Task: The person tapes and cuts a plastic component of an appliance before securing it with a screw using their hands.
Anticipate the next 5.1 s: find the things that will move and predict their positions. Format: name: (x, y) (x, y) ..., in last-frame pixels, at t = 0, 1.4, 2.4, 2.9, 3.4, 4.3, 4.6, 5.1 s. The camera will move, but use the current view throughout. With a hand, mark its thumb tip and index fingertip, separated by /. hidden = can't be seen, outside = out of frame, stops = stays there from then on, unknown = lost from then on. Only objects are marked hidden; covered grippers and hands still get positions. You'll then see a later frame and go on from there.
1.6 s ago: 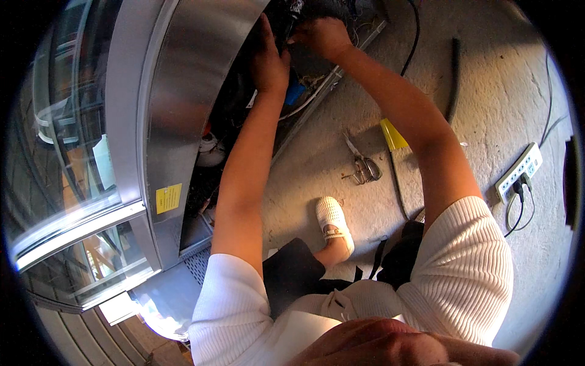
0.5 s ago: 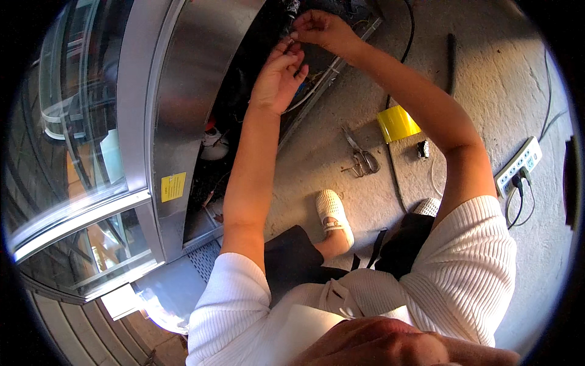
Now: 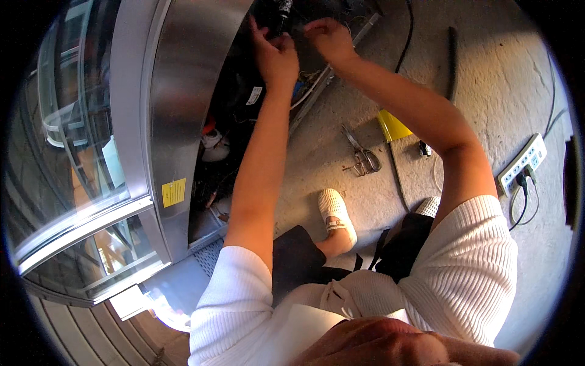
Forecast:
small clear plastic scrap: hidden (323, 83) (285, 191) hidden hidden (300, 190) hidden hidden
left hand: (289, 32)/(269, 20) (321, 91)/(317, 89) (280, 194)/(273, 183) (281, 197)/(282, 192) (290, 192)/(282, 192) (298, 204)/(296, 192) (301, 204)/(294, 179) (301, 215)/(297, 182)
right hand: (304, 32)/(306, 30) (329, 86)/(333, 80) (317, 170)/(310, 162) (327, 178)/(320, 175) (318, 169)/(319, 166) (306, 191)/(305, 183) (313, 192)/(311, 188) (344, 100)/(340, 103)

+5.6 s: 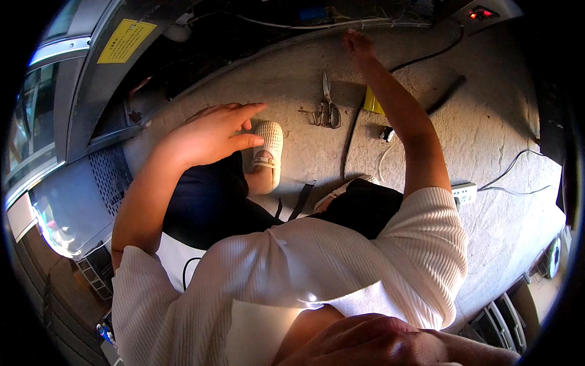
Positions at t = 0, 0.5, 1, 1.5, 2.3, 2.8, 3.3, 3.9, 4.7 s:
yellow tape roll: (372, 102) (372, 102) (372, 102) (372, 102) (372, 102) (372, 102) (372, 102) (372, 102) (352, 86)
crumpled black and silver wad: (388, 135) (388, 135) (388, 135) (388, 135) (387, 131) (386, 143) (415, 153) stops
small clear plastic scrap: hidden (350, 32) (322, 66) hidden hidden hidden hidden hidden hidden
left hand: (258, 141)/(261, 104) (259, 141)/(262, 105) (267, 159)/(276, 117) (271, 226)/(309, 199) (269, 223)/(313, 196) (274, 225)/(316, 198) (276, 222)/(320, 194) (309, 187)/(320, 172) (335, 62)/(334, 65)
right hand: (350, 29)/(350, 35) (354, 34)/(352, 33) (326, 63)/(325, 65) (328, 165)/(329, 161) (386, 129)/(398, 126) (387, 143)/(393, 143) (423, 160)/(419, 160) (391, 116)/(396, 85) (355, 106)/(375, 67)

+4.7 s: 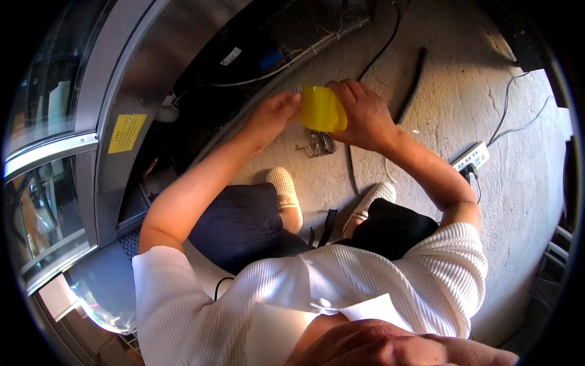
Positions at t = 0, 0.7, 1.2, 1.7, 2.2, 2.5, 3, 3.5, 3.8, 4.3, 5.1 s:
left hand: (299, 96)/(302, 98) (294, 102)/(296, 105) (290, 103)/(286, 101) (293, 92)/(287, 90) (296, 98)/(296, 88) (294, 100)/(295, 91) (300, 97)/(306, 101) (300, 99)/(299, 99) (303, 101)/(306, 95) (297, 106)/(300, 100) (309, 118)/(311, 98)
right hand: (333, 125)/(331, 84) (334, 130)/(334, 89) (331, 128)/(332, 87) (334, 128)/(336, 86) (335, 131)/(338, 85) (338, 133)/(344, 87) (337, 133)/(338, 89) stops

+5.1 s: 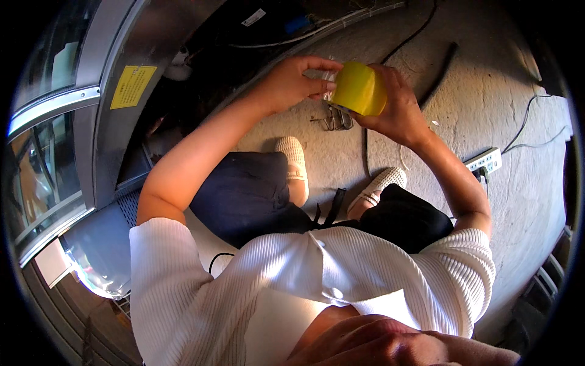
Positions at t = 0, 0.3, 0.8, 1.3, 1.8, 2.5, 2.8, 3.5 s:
yellow tape roll: (358, 89) (358, 89) (342, 88) (349, 93) (348, 89) (354, 88) (363, 86) (335, 91)
left hand: (335, 87)/(338, 68) (333, 88)/(336, 65) (340, 98)/(345, 69) (334, 100)/(337, 74) (331, 98)/(335, 70) (321, 87)/(320, 59) (315, 82)/(313, 53) (300, 85)/(301, 57)
right hand: (360, 112)/(372, 67) (359, 112)/(371, 65) (343, 117)/(357, 61) (346, 117)/(360, 67) (346, 112)/(360, 67) (356, 113)/(369, 66) (367, 114)/(382, 69) (350, 114)/(359, 77)

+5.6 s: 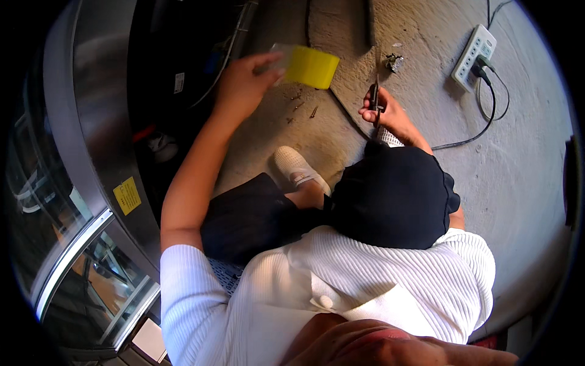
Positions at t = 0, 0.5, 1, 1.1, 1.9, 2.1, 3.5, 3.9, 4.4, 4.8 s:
yellow tape roll: (312, 67) (341, 45) (340, 48) (339, 47) (329, 55) stops
metal scissors: (376, 90) (373, 71) (360, 82) (360, 85) (333, 80) (329, 78) (330, 84) (328, 81) (316, 69) (314, 70)
left hand: (281, 74)/(277, 60) (324, 46)/(315, 30) (327, 53)/(311, 37) (324, 55)/(308, 38) (311, 64)/(292, 51) (308, 65)/(287, 53) (302, 68)/(283, 56) (302, 69)/(281, 57) (300, 70)/(282, 59) (297, 72)/(281, 60)
right hand: (361, 110)/(367, 100) (378, 96)/(366, 102) (382, 106)/(363, 120) (383, 108)/(367, 119) (345, 96)/(335, 114) (342, 96)/(332, 115) (336, 104)/(347, 122) (338, 91)/(336, 116) (322, 81)/(320, 102) (321, 85)/(326, 104)

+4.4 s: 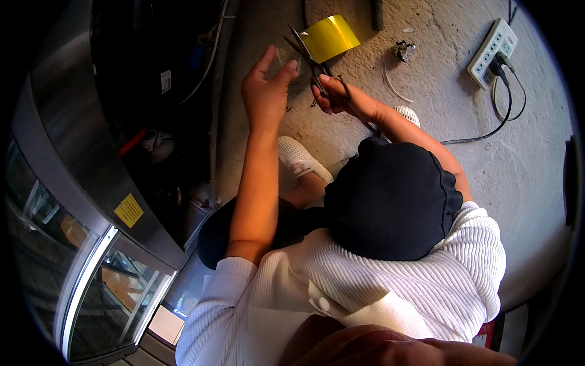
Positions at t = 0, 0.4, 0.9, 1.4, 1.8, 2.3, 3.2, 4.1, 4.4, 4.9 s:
metal scissors: (314, 62) (312, 63) (315, 72) (332, 105) (341, 103) stops
strip of clear tape: hidden (287, 58) (268, 51) (223, 43) (216, 41) (246, 33) outside (159, 5) outside hidden
left hand: (296, 64)/(274, 50) (292, 66)/(273, 51) (279, 62)/(258, 48) (206, 46)/(218, 33) (183, 57)/(219, 26) (208, 47)/(237, 28) (168, 21)/(190, 10) (154, 10)/(147, 10) (152, 2)/(140, 8) outside
right hand: (321, 75)/(319, 97) (320, 79)/(326, 99) (320, 80)/(326, 101) (345, 107)/(349, 99) (260, 38)/(240, 8) (260, 30)/(243, 20) outside (166, 7)/(166, 3) outside outside

